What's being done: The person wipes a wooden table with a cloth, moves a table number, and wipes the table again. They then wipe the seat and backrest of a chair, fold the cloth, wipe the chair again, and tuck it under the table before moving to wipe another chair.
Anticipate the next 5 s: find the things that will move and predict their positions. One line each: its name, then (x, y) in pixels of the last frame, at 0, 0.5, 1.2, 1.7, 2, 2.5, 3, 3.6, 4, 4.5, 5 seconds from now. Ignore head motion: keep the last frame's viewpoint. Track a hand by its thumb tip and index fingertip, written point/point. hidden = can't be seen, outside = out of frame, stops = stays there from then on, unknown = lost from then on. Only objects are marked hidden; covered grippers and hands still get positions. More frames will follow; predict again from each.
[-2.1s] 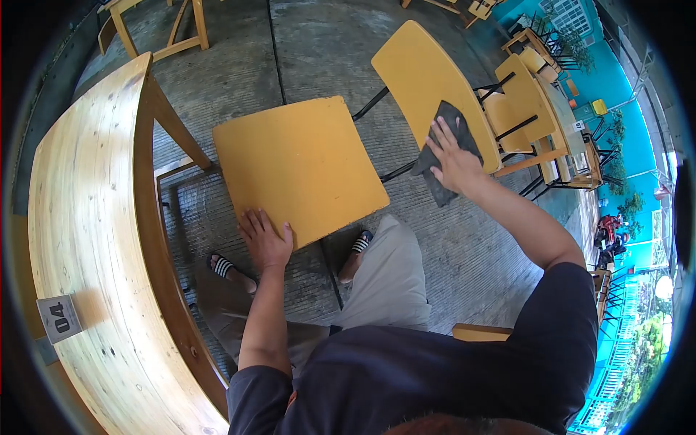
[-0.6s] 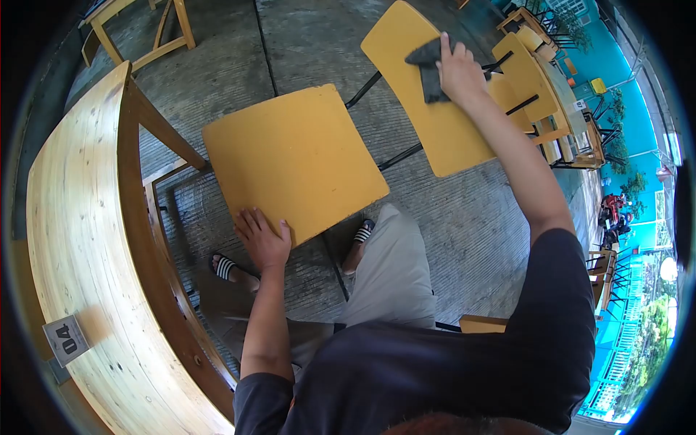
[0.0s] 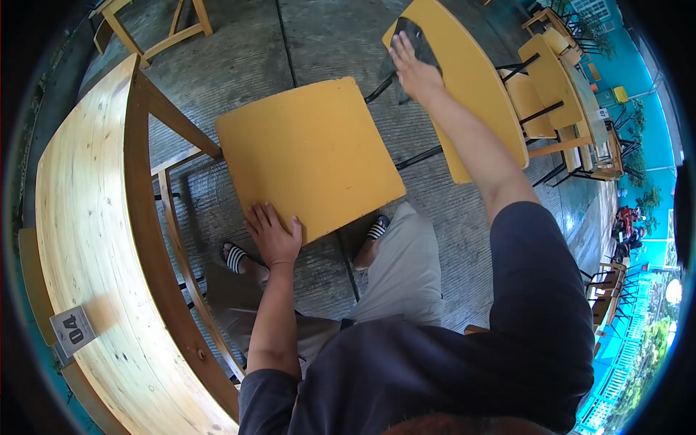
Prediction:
dark grey cloth: (413, 52) (485, 150) (419, 24) (374, 29) (337, 98) (264, 156) (312, 198) (332, 214) (316, 202) (279, 232) (356, 189)
left hand: (291, 218)/(266, 204) (291, 222)/(265, 208) (291, 219)/(265, 205) (291, 218)/(265, 203) (289, 216)/(262, 202) (291, 217)/(263, 203) (290, 219)/(259, 205) (253, 252)/(267, 246) (267, 252)/(265, 247) (263, 250)/(258, 248) (263, 251)/(262, 253)
right hand: (400, 71)/(392, 48) (474, 174)/(474, 142) (428, 14)/outside (374, 21)/outside (324, 94)/(333, 77) (253, 179)/(248, 156) (299, 219)/(301, 192) (316, 228)/(317, 204) (319, 213)/(318, 192) (271, 252)/(261, 230) (348, 195)/(351, 176)

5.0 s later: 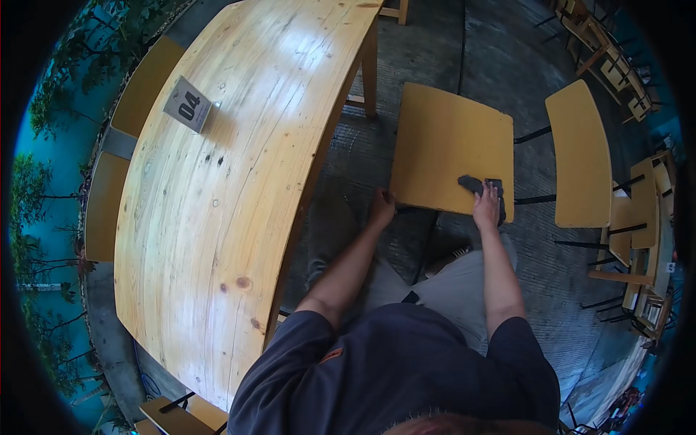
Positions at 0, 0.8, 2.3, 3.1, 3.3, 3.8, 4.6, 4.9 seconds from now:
dark grey cloth: (484, 194) (544, 209) (538, 171) (485, 145) (492, 145) (493, 140) (609, 311) (591, 346)
yellow wooden chair with black legs: (455, 150) (457, 152) (384, 135) (367, 127) (366, 127) (355, 128) (338, 106) (338, 106)
left hand: (392, 191)/(388, 194) (394, 190)/(396, 193) (303, 159)/(307, 160) (323, 151)/(312, 153) (332, 156)/(316, 157) (333, 166)/(301, 164) (536, 216)/(521, 217) (560, 163)/(547, 165)
right hand: (477, 194)/(485, 182) (556, 201)/(562, 196) (520, 166)/(531, 161) (456, 152)/(477, 148) (467, 152)/(484, 151) (483, 151)/(493, 145) (616, 300)/(603, 314) (600, 336)/(584, 348)

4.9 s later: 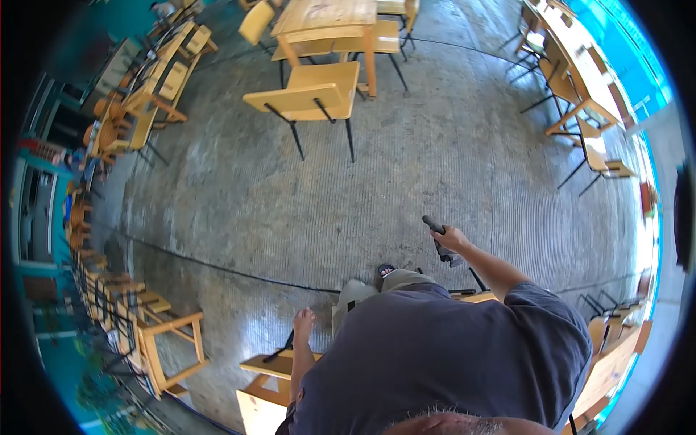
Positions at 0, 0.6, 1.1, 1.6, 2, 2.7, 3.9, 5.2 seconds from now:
dark grey cloth: (439, 236) (473, 272) (371, 341) (410, 315) hidden hidden (457, 302) (370, 335)
yellow wooden chair with black legs: (476, 297) (476, 297) (476, 297) (476, 297) (476, 297) (476, 297) (528, 343) (453, 377)
left hand: (309, 308)/(313, 312) (313, 197)/(314, 204) (381, 182)/(375, 185) (439, 169)/(431, 167) (467, 164)/(461, 159) (532, 178)/(525, 172) (537, 308)/(532, 302) (479, 306)/(474, 299)
right hand: (431, 232)/(442, 235) (473, 261)/(472, 271) (378, 321)/(373, 334) (416, 305)/(405, 315) (397, 267)/(377, 270) (451, 201)/(429, 193) (465, 309)/(458, 305) (376, 341)/(371, 341)

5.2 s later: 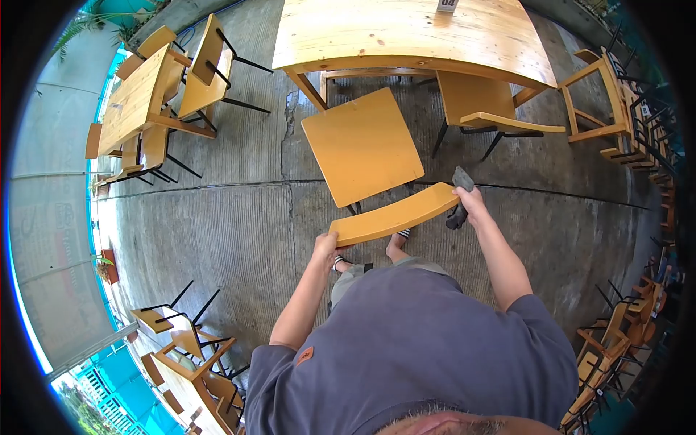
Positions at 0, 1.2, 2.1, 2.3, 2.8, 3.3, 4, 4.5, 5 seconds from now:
dark grey cloth: (460, 196) (427, 172) (452, 139) (429, 130) (426, 103) (433, 155) (449, 292) (482, 297) (498, 325)
yellow wooden chair with black legs: (363, 149) (373, 117) (384, 108) (375, 102) (363, 101) (364, 100) (359, 90) stops
left hand: (336, 230)/(340, 233) (296, 159)/(304, 164) (318, 110)/(327, 119) (297, 93)/(305, 103) (297, 105)/(306, 111) (299, 107)/(309, 113) (288, 121)/(299, 129) (397, 212)/(383, 212) (483, 190)/(471, 194)
right hand: (455, 190)/(457, 185) (421, 163)/(426, 163) (451, 126)/(452, 130) (427, 117)/(428, 122) (421, 95)/(426, 99) (421, 145)/(447, 150) (446, 288)/(456, 294) (485, 291)/(493, 296) (495, 326)/(491, 335)

